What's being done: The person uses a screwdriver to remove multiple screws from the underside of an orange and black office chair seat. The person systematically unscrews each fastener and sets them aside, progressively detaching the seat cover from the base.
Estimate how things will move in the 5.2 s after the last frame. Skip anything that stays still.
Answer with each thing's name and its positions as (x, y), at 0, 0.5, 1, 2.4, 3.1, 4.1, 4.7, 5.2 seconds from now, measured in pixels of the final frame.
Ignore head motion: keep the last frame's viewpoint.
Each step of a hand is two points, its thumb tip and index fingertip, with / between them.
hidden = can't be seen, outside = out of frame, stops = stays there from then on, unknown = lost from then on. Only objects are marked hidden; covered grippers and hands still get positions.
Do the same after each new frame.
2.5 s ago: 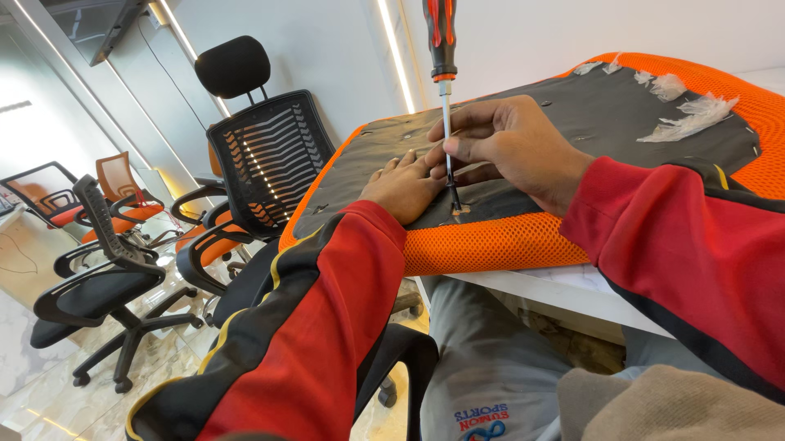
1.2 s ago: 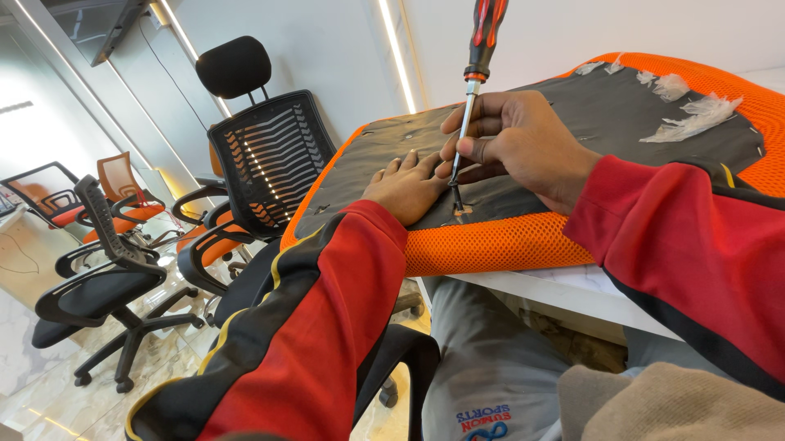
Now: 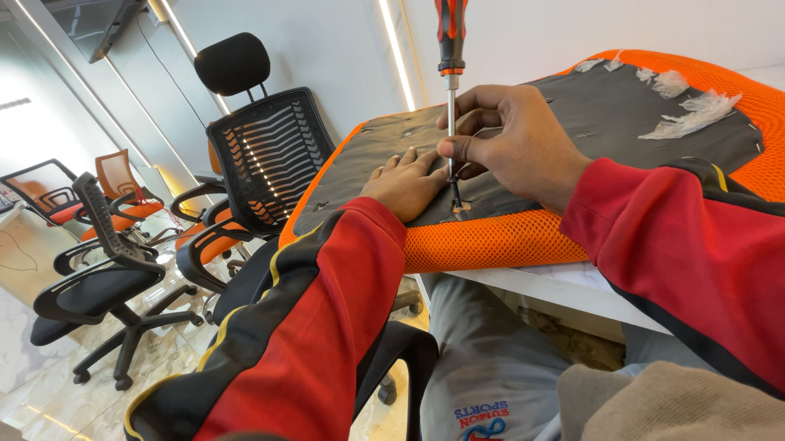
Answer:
red and black screwdriver: (451, 80) (453, 79) (463, 78) (519, 78) (505, 80) stops
left hand: (447, 177)/(450, 164) (453, 179)/(451, 158) (450, 179)/(440, 157) (453, 199)/(466, 129) (457, 195)/(452, 119) (470, 202)/(477, 150) (466, 203)/(465, 125) (471, 204)/(473, 132)
right hand: (444, 143)/(441, 128) (443, 147)/(434, 122) (458, 141)/(441, 130) (495, 127)/(487, 121) (487, 128)/(479, 127) stops

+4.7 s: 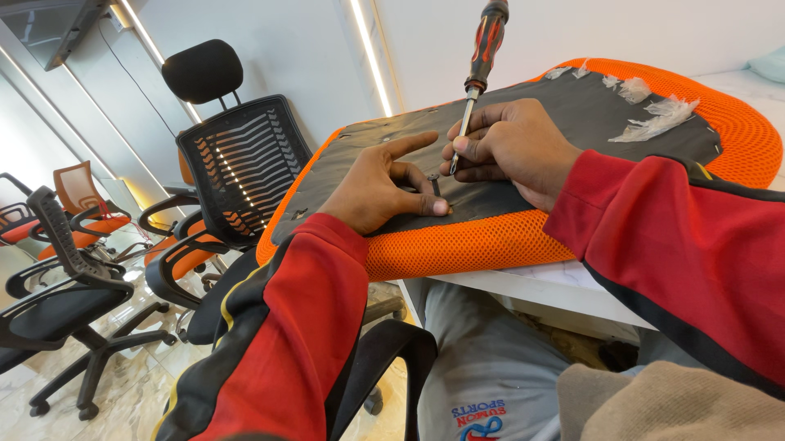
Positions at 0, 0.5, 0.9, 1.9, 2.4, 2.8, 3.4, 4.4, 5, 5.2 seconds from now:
red and black screwdriver: (472, 93) (472, 93) (473, 92) (473, 95) (474, 90) (475, 96) (538, 65) outside (646, 8) (639, 14)
black screw: (435, 189) (433, 189) (434, 188) (455, 191) (445, 188) (459, 189) (476, 176) (554, 139) (583, 128) (571, 130)
left hand: (442, 212)/(439, 134) (447, 212)/(447, 142) (438, 207)/(447, 143) (443, 196)/(439, 190) (439, 194)/(437, 187) (443, 189)/(438, 190) (467, 161)/(456, 175) (550, 118)/(523, 133) (584, 126)/(576, 72) (581, 134)/(562, 79)
right hand: (459, 137)/(451, 138) (458, 137)/(450, 139) (461, 139)/(450, 137) (462, 144)/(451, 141) (458, 144)/(450, 140) (459, 149)/(452, 143) (534, 131)/(525, 124) (622, 59)/(609, 60) (615, 67)/(606, 66) (613, 73)/(605, 72)

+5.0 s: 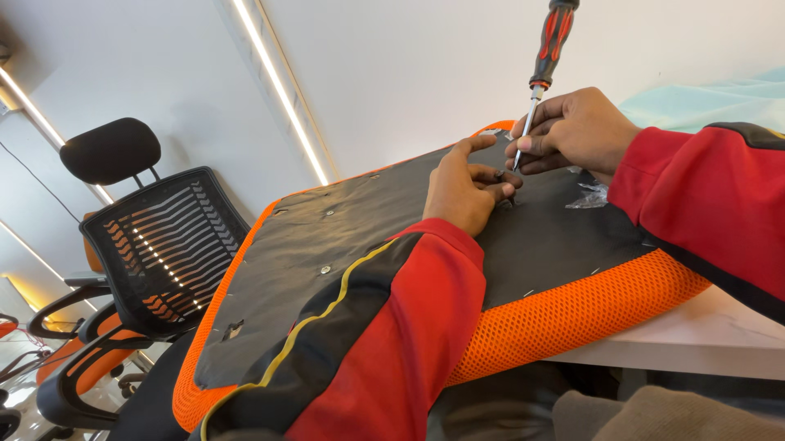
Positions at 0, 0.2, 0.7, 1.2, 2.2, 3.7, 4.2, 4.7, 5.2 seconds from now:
red and black screwdriver: (537, 91) (533, 96) (529, 101) (524, 102) (527, 88) (512, 84) (500, 89) (482, 95) (490, 92)
left hand: (507, 186)/(493, 141) (506, 192)/(482, 146) (509, 195)/(496, 153) (506, 200)/(478, 109) (515, 204)/(501, 153) (514, 196)/(504, 170) (520, 196)/(508, 165) (517, 192)/(489, 135) (515, 198)/(505, 145)
right hand: (522, 136)/(516, 135) (522, 141)/(515, 139) (518, 145)/(512, 145) (515, 144)/(508, 146) (513, 136)/(507, 134) (514, 138)/(500, 135) (502, 148)/(497, 142) (500, 141)/(487, 135) (491, 143)/(485, 128)

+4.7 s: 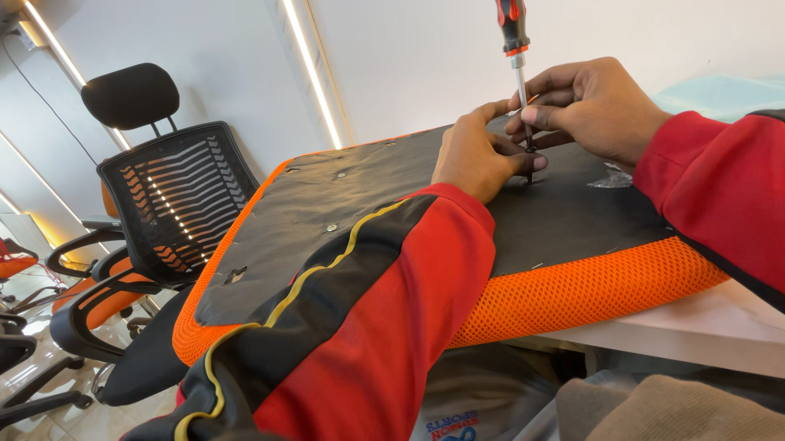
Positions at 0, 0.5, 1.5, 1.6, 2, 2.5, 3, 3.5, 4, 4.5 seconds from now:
red and black screwdriver: (516, 59) (526, 55) (535, 54) (537, 54) (526, 57) (532, 55) (536, 59) (530, 60) (535, 61) (536, 63)
left hand: (541, 165)/(518, 104) (537, 173)/(533, 116) (540, 174)/(518, 117) (541, 174)/(516, 125) (542, 173)/(521, 135) (536, 178)/(528, 142) (540, 177)/(518, 127) (536, 178)/(527, 137) (537, 179)/(530, 143) (537, 178)/(518, 156)
right hand: (529, 110)/(516, 103) (519, 112)/(515, 96) (523, 86)/(516, 86) (531, 93)/(514, 85) (525, 100)/(509, 92) (526, 103)/(529, 99) (527, 94)/(513, 87) (525, 104)/(525, 95) (525, 99)/(525, 100) (525, 102)/(510, 96)

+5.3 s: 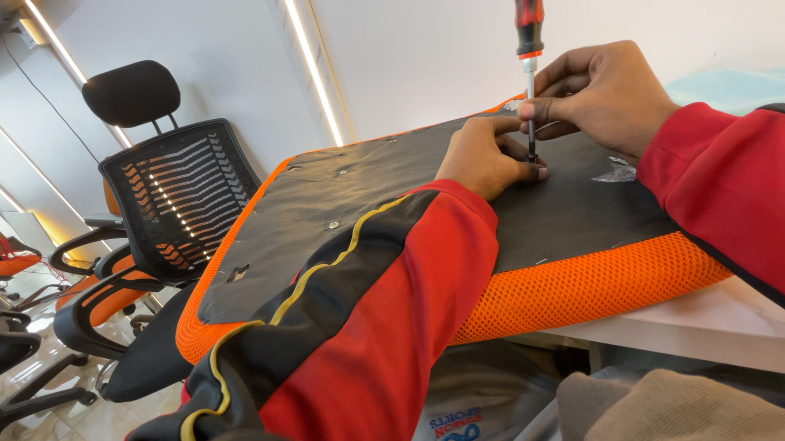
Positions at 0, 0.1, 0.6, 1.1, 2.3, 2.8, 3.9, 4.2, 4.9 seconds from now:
left hand: (541, 174)/(533, 138) (541, 174)/(533, 134) (543, 173)/(526, 147) (542, 173)/(529, 132) (540, 176)/(528, 128) (541, 174)/(525, 133) (540, 175)/(526, 123) (540, 175)/(528, 123) (539, 174)/(518, 100)
right hand: (531, 104)/(533, 94) (530, 96)/(526, 95) (533, 98)/(518, 93) (529, 108)/(536, 101) (531, 106)/(536, 98) (532, 101)/(524, 95) (532, 104)/(521, 92) (533, 101)/(524, 92) (531, 107)/(517, 100)

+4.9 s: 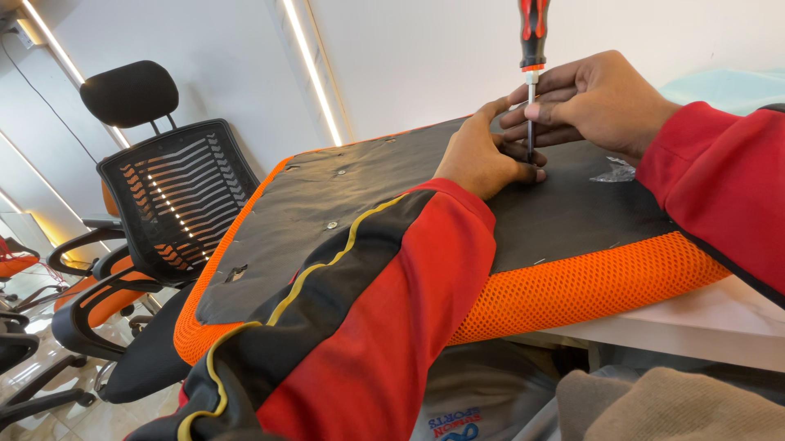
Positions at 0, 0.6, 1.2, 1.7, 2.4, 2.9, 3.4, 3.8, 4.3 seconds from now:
red and black screwdriver: (532, 75) (529, 77) (533, 78) (518, 82) (532, 81) stops
left hand: (538, 174)/(517, 99) (490, 167)/(489, 137) unknown
right hand: (530, 107)/(515, 99) (527, 110)/(523, 108) (533, 121)/(537, 109) (526, 119)/(518, 110) (525, 115)/(518, 114) (527, 126)/(539, 118) (525, 121)/(516, 114) stops

